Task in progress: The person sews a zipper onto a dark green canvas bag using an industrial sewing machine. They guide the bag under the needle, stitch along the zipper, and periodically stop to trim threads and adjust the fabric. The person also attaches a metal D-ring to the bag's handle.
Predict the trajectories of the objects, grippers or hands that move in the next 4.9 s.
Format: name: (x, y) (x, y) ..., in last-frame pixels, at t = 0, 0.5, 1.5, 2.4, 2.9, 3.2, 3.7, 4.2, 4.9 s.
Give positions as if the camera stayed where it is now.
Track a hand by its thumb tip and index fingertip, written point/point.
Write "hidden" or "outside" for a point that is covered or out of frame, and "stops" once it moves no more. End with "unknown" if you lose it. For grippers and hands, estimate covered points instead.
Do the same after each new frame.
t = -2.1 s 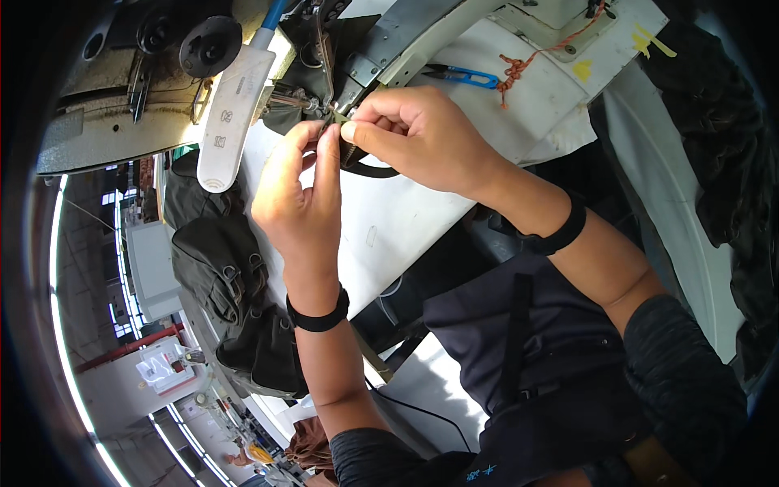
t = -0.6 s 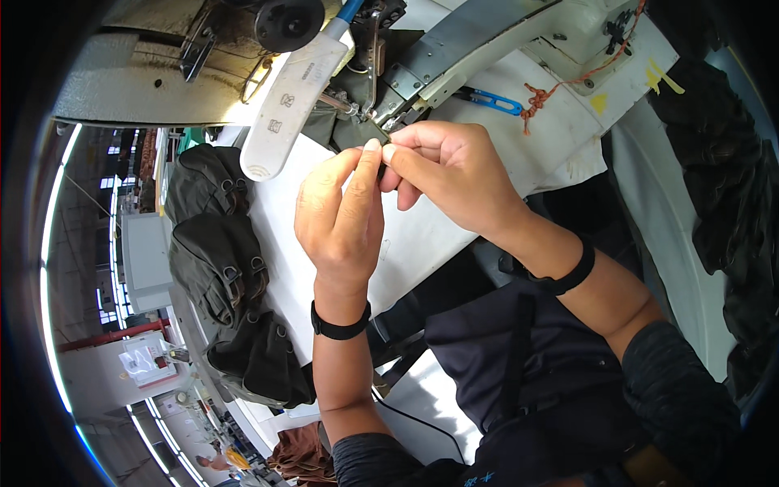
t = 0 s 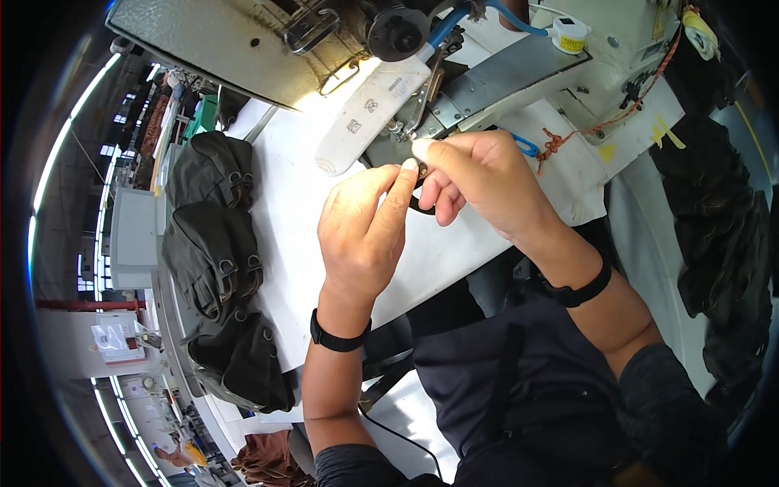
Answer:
dark green canvas bag with zipper: (383, 149) (385, 144) (385, 144) (389, 134) (398, 145) (399, 156) (376, 146) (292, 139) (305, 179)
left hand: (396, 192)/(410, 166) (402, 182)/(404, 162) (395, 169)/(400, 152) (392, 158)/(395, 144) (387, 155)/(394, 144) (386, 155)/(392, 143) (381, 185)/(374, 120) (358, 187)/(378, 158) (251, 223)/(245, 201)
right hand: (426, 149)/(421, 180) (417, 156)/(413, 175) (417, 155)/(409, 171) (419, 114)/(421, 135) (417, 111)/(423, 140) (414, 112)/(415, 132) (413, 108)/(420, 131) (419, 107)/(426, 127) (448, 169)/(423, 157)

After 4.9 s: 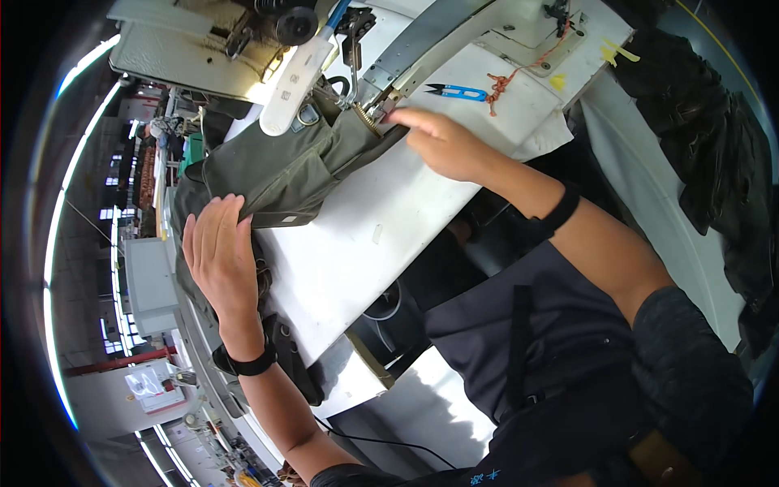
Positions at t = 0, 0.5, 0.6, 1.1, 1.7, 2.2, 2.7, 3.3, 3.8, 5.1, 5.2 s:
dark green canvas bag with zipper: (282, 170) (346, 243) (382, 247) (388, 240) (383, 233) (375, 226) (367, 218) (377, 217) (362, 225) (359, 203) (360, 203)
left hand: (244, 219)/(235, 199) (233, 161)/(238, 152) (275, 151)/(282, 142) (336, 129)/(345, 128) (340, 124)/(348, 124) (335, 115)/(336, 108) (320, 106)/(327, 93) (314, 82)/(317, 76) (457, 247)/(436, 219) (434, 229)/(439, 218) (432, 230)/(439, 219)
right hand: (407, 134)/(384, 130) (386, 105)/(364, 165) (390, 130)/(378, 171) (400, 171)/(425, 189) (412, 171)/(442, 191) (405, 160)/(431, 183) (390, 138)/(395, 152) (448, 159)/(455, 170) (442, 186)/(456, 193) (441, 202)/(456, 217) (440, 203)/(456, 217)

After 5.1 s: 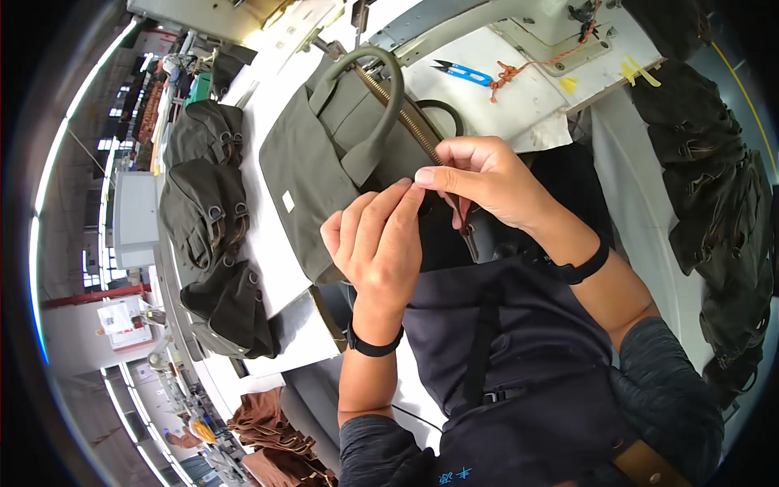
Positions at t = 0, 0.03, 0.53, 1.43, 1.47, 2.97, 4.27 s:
dark green canvas bag with zipper: (341, 158) (342, 158) (345, 152) (340, 158) (343, 157) (373, 210) (329, 131)
left hand: (411, 198)/(417, 188) (409, 198)/(416, 188) (404, 194)/(410, 186) (412, 188)/(408, 185) (413, 189)/(409, 185) (383, 146)/(382, 83) (433, 194)/(384, 142)
right hand: (422, 172)/(435, 190) (421, 173)/(435, 191) (416, 167)/(425, 191) (416, 160)/(421, 178) (415, 160)/(421, 177) (413, 174)/(429, 195) (413, 155)/(437, 187)

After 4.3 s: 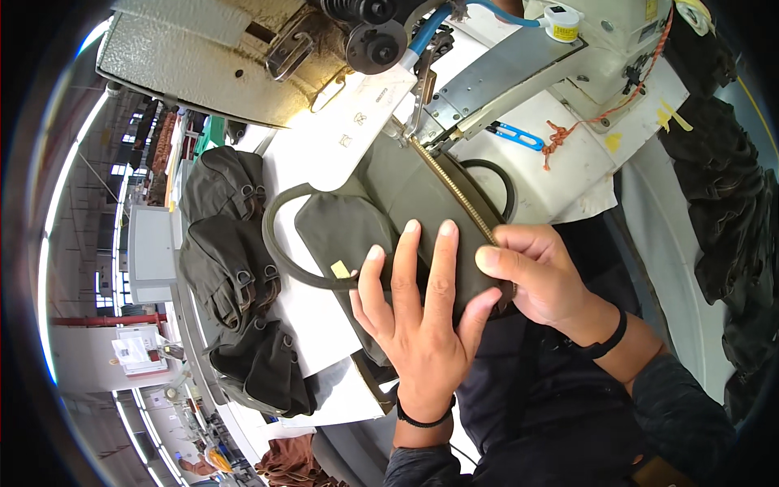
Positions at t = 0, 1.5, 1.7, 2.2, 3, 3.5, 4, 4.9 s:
dark green canvas bag with zipper: (383, 219) (340, 213) (329, 200) (346, 204) (344, 208) (328, 200) (323, 199) (347, 173)
left hand: (499, 288)/(447, 233) (442, 199)/(409, 160) (437, 185)/(402, 156) (449, 195)/(418, 163) (403, 191)/(408, 175) (403, 175)/(402, 160) (394, 164)/(394, 150) (393, 183)/(381, 147)
right hand: (480, 249)/(503, 280) (424, 168)/(445, 201) (417, 157)/(430, 188) (448, 158)/(438, 165) (424, 169)/(422, 187) (417, 149)/(416, 172) (441, 137)/(461, 157) (417, 111)/(420, 139)

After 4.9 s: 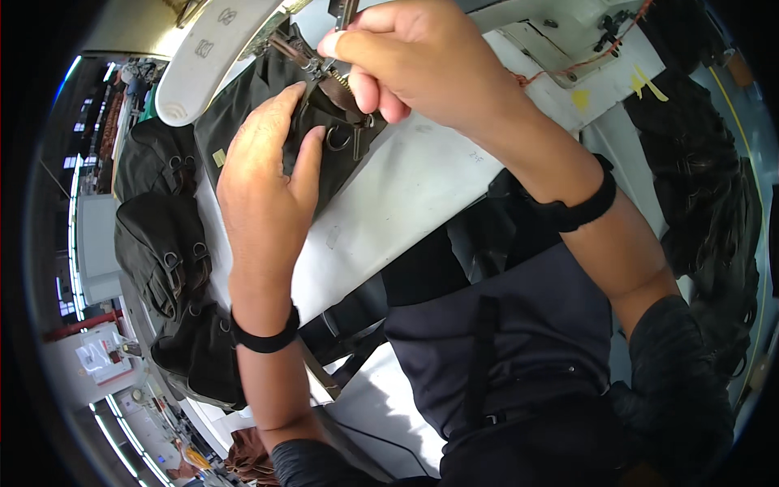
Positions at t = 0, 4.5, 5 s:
dark green canvas bag with zipper: (262, 122) (241, 154) (250, 160)
left hand: (317, 131)/(302, 89) (316, 96)/(315, 85) (329, 103)/(327, 92)

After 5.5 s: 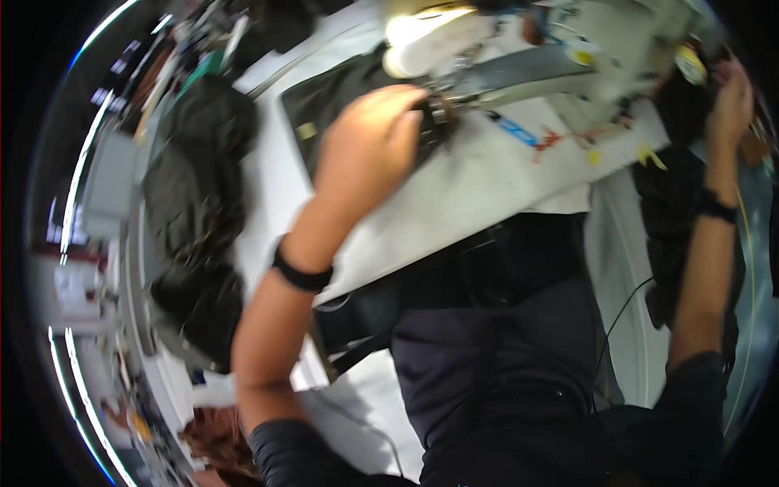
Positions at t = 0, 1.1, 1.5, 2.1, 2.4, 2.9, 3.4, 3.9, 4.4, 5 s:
dark green canvas bag with zipper: (335, 116) (423, 215) (429, 215) (428, 226) (424, 224) (435, 230) (440, 228) (437, 229) (435, 226) (442, 228)
left hand: (411, 115)/(418, 94) (423, 99)/(402, 123) (445, 111)/(426, 130) (448, 113)/(392, 125) (422, 106)/(408, 119) (395, 104)/(409, 104) (424, 126)/(424, 128) (428, 125)/(434, 131) (428, 124)/(433, 134) (402, 146)/(400, 144)

